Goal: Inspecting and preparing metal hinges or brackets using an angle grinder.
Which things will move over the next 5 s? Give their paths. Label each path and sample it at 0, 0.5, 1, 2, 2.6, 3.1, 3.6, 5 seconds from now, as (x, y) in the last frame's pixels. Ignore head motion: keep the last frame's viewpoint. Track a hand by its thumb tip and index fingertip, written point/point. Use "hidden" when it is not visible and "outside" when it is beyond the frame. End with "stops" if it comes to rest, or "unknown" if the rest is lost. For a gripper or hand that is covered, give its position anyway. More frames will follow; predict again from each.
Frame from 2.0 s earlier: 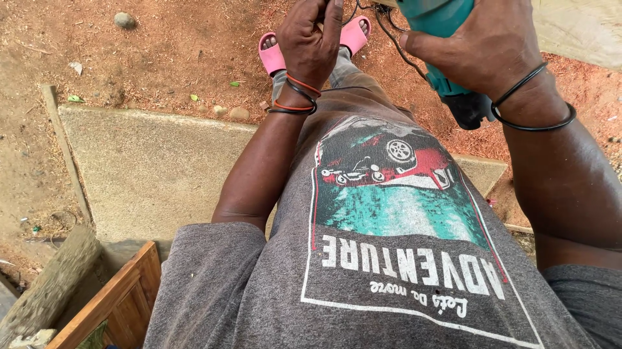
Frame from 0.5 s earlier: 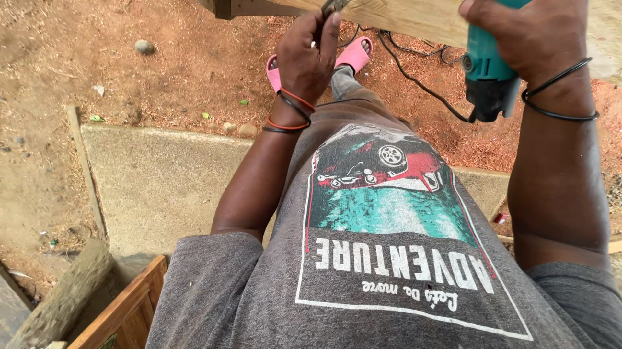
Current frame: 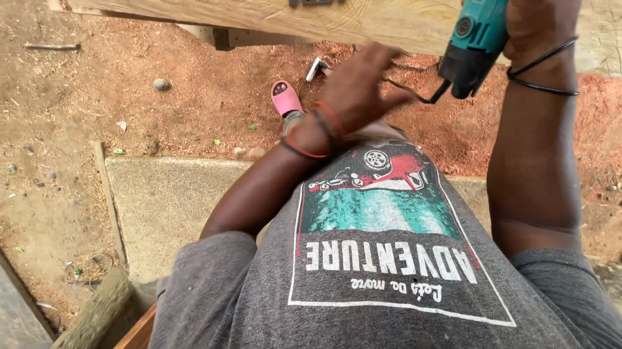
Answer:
teal angle grinder: (462, 20) (464, 10) (484, 6) outside outside outside (486, 6) (486, 6)
slotted metal blade plate: (316, 2) (316, 2) (316, 2) (316, 2) (316, 2) (316, 2) (316, 2) (418, 96)
left hand: (415, 98)/(398, 54) (431, 92)/(417, 71) (446, 112)/(424, 58) (431, 85)/(408, 44) (299, 20)/outside (305, 16)/outside (312, 27)/outside (369, 102)/(377, 85)

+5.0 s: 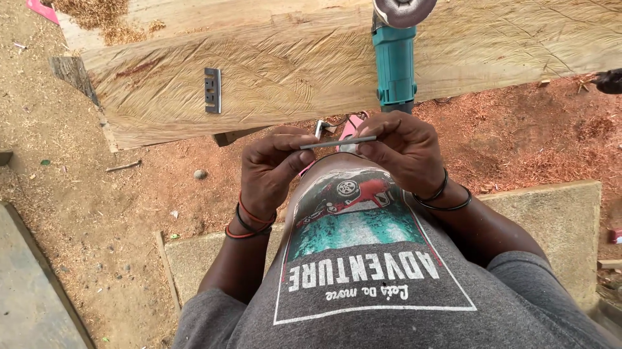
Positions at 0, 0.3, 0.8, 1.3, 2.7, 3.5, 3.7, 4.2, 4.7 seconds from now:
slotted metal blade plate: (338, 142) (340, 147) (347, 149) (350, 165) (339, 172) (325, 174) (327, 172) (331, 171) (342, 173)
left hand: (308, 156)/(310, 142) (311, 162)/(310, 147) (320, 165)/(325, 149) (327, 181)/(332, 162) (333, 194)/(325, 158) (333, 191)/(337, 163) (333, 184)/(337, 165) (337, 184)/(335, 152) (322, 187)/(318, 176)
right hand: (365, 149)/(367, 138) (368, 150)/(370, 137) (372, 151)/(378, 135) (383, 159)/(389, 147) (379, 166)/(388, 150) (368, 172)/(375, 157) (370, 170)/(376, 155) (375, 165)/(379, 149) (393, 171)/(393, 155)

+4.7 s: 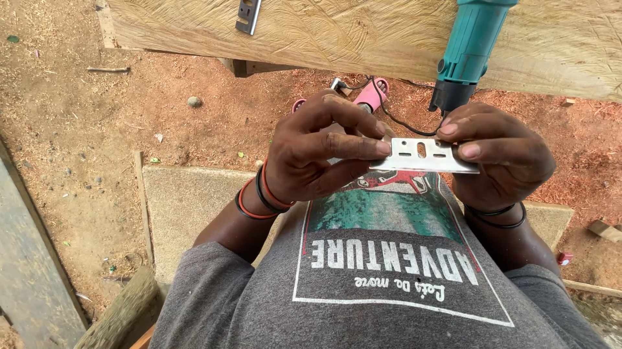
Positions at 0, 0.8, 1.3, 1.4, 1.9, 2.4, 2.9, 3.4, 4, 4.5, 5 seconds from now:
slotted metal blade plate: (423, 155) (421, 147) (418, 147) (417, 148) (402, 130) (383, 133) (381, 130) (382, 131) (411, 143) stops
left hand: (375, 163)/(385, 150) (377, 169)/(381, 143) (375, 166)/(377, 140) (375, 166)/(377, 140) (367, 117)/(366, 97) (356, 113)/(361, 101) (353, 112)/(359, 101) (355, 110)/(361, 99) (358, 158)/(348, 136) (360, 153)/(348, 132) (356, 152)/(348, 131)
right hand: (461, 165)/(466, 147) (450, 150)/(462, 131) (450, 150)/(460, 132) (449, 150)/(459, 132) (419, 148)/(439, 139) (386, 159)/(406, 157) (387, 155)/(407, 153) (389, 153)/(409, 150) (434, 145)/(461, 126) (440, 151)/(464, 130) (436, 153)/(465, 129)

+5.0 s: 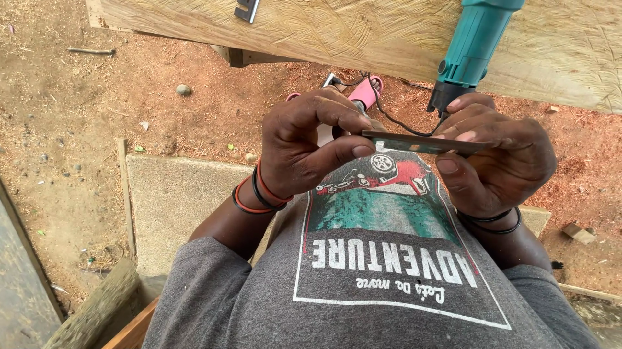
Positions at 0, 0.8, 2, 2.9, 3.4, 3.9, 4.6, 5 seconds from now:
teal angle grinder: (481, 26) (481, 26) (481, 26) (481, 26) (481, 26) (480, 26) (514, 7) (490, 1)
slotted metal blade plate: (423, 142) (419, 136) (412, 131) (420, 129) (409, 100) (328, 19) (336, 20) (336, 20)
left hand: (367, 150)/(360, 128) (367, 141)/(363, 123) (367, 139)/(370, 120) (371, 142)/(365, 124) (367, 119)/(360, 106) (303, 30)/(294, 30) (462, 129)/(448, 51) (433, 151)/(421, 62)
right hand: (449, 155)/(480, 132) (446, 155)/(476, 128) (440, 142)/(464, 122) (448, 137)/(470, 116) (434, 110)/(451, 87) (440, 51)/(501, 29) (545, 30)/(495, 5) (488, 7)/(458, 4)

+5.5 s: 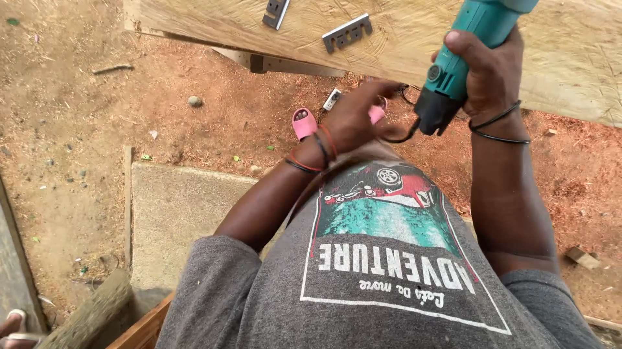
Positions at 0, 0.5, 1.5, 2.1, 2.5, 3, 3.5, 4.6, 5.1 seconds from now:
teal angle grinder: (481, 29) (479, 36) (438, 37) (425, 36) (414, 39) (404, 43) (399, 45) (398, 49) (390, 55)
slotted metal blade plate: (347, 33) (342, 32) (318, 39) (316, 35) (314, 34) (310, 38) (307, 41) hidden hidden
left hand: (403, 130)/(395, 85) (334, 48)/(323, 30) (319, 59)/(320, 70) (322, 55)/(322, 56) stops
right hand: (455, 39)/(471, 15) (450, 55)/(471, 21) (412, 62)/(436, 19) (402, 61)/(424, 19) (393, 66)/(415, 23) (388, 74)/(409, 31) (386, 75)/(404, 34) (386, 79)/(404, 38) (377, 85)/(399, 42)

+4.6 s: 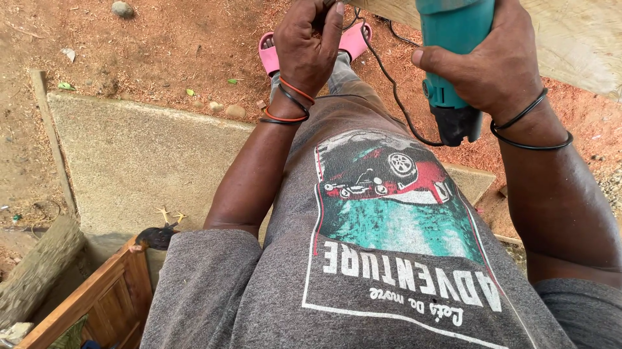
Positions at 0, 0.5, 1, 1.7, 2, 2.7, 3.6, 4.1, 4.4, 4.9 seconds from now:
teal angle grinder: (456, 27) (442, 35) (438, 38) (460, 31) (468, 30) (461, 33) (449, 37) (433, 45) (425, 48) (430, 47)
right hand: (424, 62)/(460, 7) (411, 69)/(451, 10) (406, 73)/(444, 12) (427, 61)/(459, 12) (433, 60)/(466, 10) (427, 65)/(458, 17) (415, 68)/(450, 16) (399, 78)/(435, 14) (393, 84)/(426, 14) (398, 81)/(433, 14)

